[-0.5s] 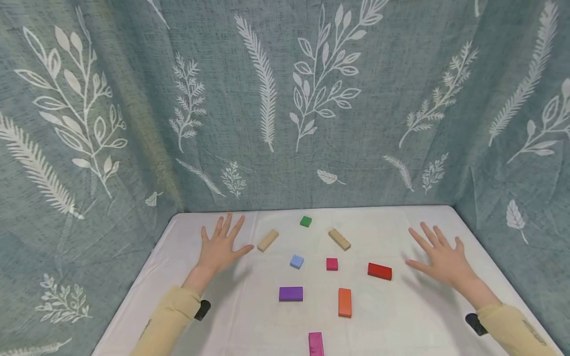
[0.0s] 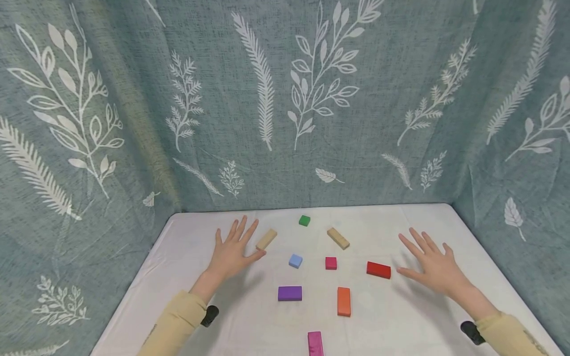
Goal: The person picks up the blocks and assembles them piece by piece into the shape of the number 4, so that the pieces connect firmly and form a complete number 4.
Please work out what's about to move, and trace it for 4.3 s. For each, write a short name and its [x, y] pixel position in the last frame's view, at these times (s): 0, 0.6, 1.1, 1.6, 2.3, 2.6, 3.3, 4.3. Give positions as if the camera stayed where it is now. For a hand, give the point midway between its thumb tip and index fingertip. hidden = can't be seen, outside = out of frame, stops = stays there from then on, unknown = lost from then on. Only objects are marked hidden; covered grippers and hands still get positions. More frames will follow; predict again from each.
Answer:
left hand: [251, 234] [261, 240] [275, 246] [284, 251] [294, 259] [302, 265] [319, 281] [328, 291]
right hand: [383, 249] [374, 259] [356, 276] [341, 292] [319, 317] [314, 328] [309, 333] [303, 337]

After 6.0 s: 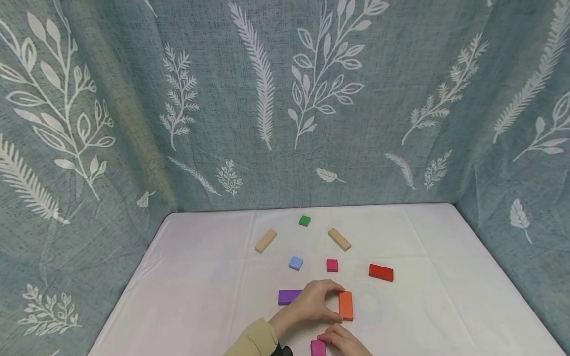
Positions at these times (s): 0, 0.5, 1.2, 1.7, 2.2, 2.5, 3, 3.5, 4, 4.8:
orange rectangular block: [346, 306] [343, 303] [337, 288] [334, 283] [334, 279] [333, 279] [334, 281] [332, 284] [332, 283] [335, 279]
magenta rectangular block: [318, 350] [320, 349] [325, 346] [330, 341] [333, 343] [335, 343] [335, 346] [333, 348] [332, 349] [337, 343]
left hand: [332, 301] [329, 298] [323, 285] [320, 281] [320, 276] stops
right hand: [305, 346] [308, 343] [312, 337] [318, 332] [321, 333] [322, 333] [322, 336] [321, 338] [321, 339] [324, 333]

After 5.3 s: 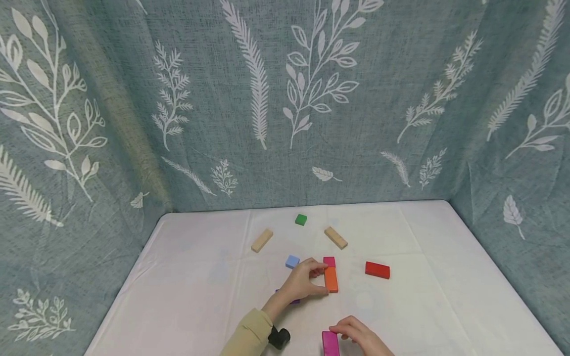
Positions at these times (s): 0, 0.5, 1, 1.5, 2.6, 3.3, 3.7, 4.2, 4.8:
magenta rectangular block: [330, 345] [329, 348] [330, 348] [335, 339] [337, 308] [334, 308] stops
right hand: [319, 336] [319, 338] [319, 339] [323, 331] [323, 305] [320, 305] stops

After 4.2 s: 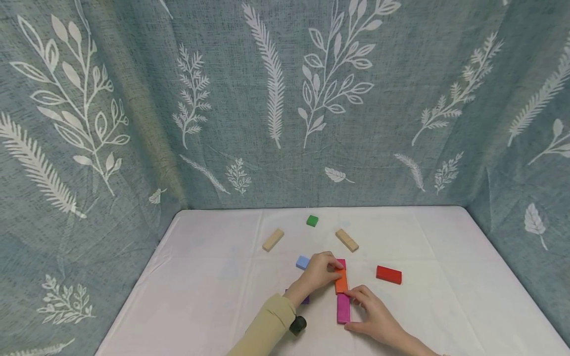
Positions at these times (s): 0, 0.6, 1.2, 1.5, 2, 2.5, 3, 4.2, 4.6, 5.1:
right hand: [330, 305] [329, 303] [329, 303] [330, 303] [340, 290] [363, 265] [376, 259] [380, 270] [381, 273] [381, 275]

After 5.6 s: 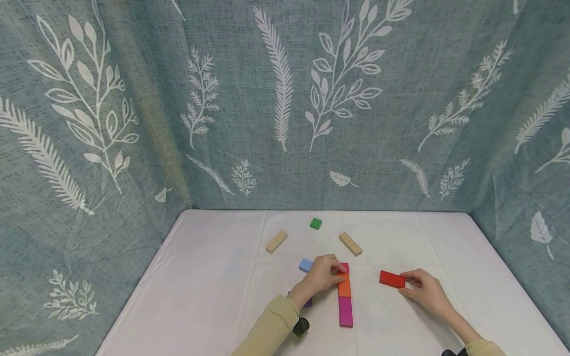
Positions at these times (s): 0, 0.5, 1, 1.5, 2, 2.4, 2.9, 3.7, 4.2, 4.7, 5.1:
red rectangular block: [392, 280] [392, 280] [391, 277] [391, 269] [387, 260] [382, 251] [376, 247] [363, 264] [361, 267] stops
right hand: [385, 280] [385, 279] [384, 277] [385, 270] [381, 260] [376, 252] [370, 247] [358, 262] [355, 267] stops

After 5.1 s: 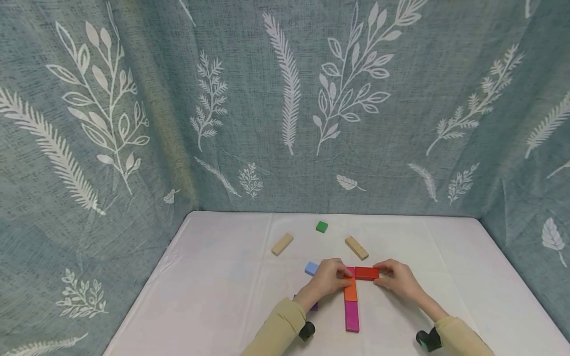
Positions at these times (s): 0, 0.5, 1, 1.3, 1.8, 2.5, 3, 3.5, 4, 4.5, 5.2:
right hand: [360, 271] [360, 271] [359, 273] [358, 273] [358, 271] [361, 251] [362, 234] [363, 223] [358, 227] [353, 232] [348, 244]

